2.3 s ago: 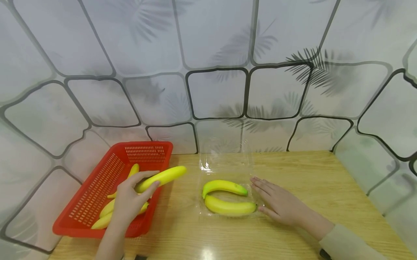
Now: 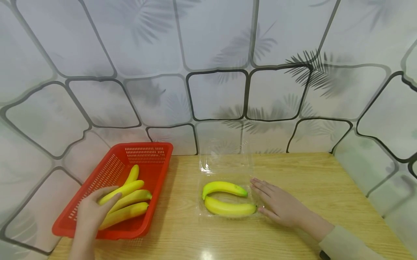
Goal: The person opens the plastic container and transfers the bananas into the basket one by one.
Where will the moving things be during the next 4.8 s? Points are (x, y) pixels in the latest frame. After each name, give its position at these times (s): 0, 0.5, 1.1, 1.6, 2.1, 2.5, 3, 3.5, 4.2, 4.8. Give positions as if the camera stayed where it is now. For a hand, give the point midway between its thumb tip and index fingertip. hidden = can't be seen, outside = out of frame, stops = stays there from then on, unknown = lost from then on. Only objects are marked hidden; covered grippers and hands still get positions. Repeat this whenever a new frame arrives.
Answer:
slender yellow banana: (123, 191) (123, 193) (131, 197) (135, 183) stops
left hand: (119, 189) (121, 191) (123, 192) (127, 187) (139, 181) (154, 178) (166, 178) (179, 180) (196, 187) (207, 191)

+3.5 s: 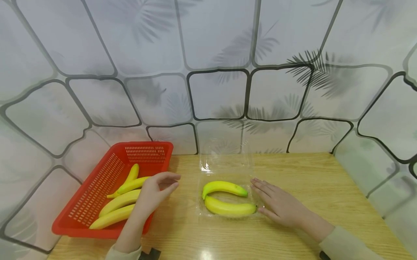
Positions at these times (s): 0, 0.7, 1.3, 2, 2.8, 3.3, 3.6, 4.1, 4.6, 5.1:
left hand: (180, 180) (196, 187) (207, 191) (215, 195) (220, 196) (226, 198) (228, 200) (228, 204) (227, 206) (227, 207)

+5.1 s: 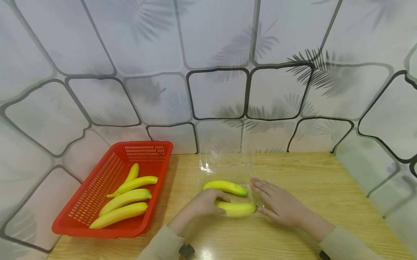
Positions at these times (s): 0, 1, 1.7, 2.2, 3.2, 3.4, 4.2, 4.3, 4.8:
thick yellow banana with dark tip: (231, 209) (232, 204) (232, 204) (230, 194) (223, 184) (220, 182) (193, 176) (188, 176) (167, 176)
left hand: (227, 207) (229, 204) (229, 203) (227, 194) (220, 185) (216, 183) (189, 178) (185, 178) (164, 177)

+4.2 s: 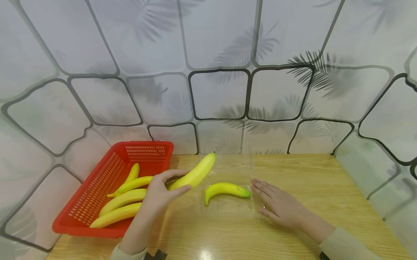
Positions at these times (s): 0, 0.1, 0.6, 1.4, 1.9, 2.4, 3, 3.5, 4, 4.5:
thick yellow banana with dark tip: (194, 176) (190, 176) (168, 176) (147, 176) (137, 186) (136, 189) (135, 199) stops
left hand: (190, 178) (186, 178) (165, 176) (142, 180) (132, 185) (130, 191) (131, 192) (133, 188) (140, 183) (156, 181)

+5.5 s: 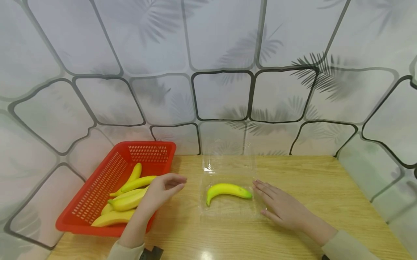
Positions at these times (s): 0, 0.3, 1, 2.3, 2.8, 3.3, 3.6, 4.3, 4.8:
left hand: (185, 182) (192, 183) (205, 186) (219, 185) (224, 184) (226, 183) (227, 182) (230, 183) (231, 190)

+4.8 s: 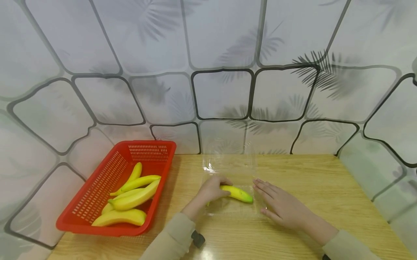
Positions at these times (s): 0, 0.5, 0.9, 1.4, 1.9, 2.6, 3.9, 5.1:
curved yellow banana with green tip: (231, 191) (231, 191) (231, 190) (231, 186) (229, 181) (226, 173) (212, 167) (169, 162)
left hand: (231, 189) (230, 192) (231, 191) (233, 186) (231, 181) (226, 173) (209, 166) (167, 162)

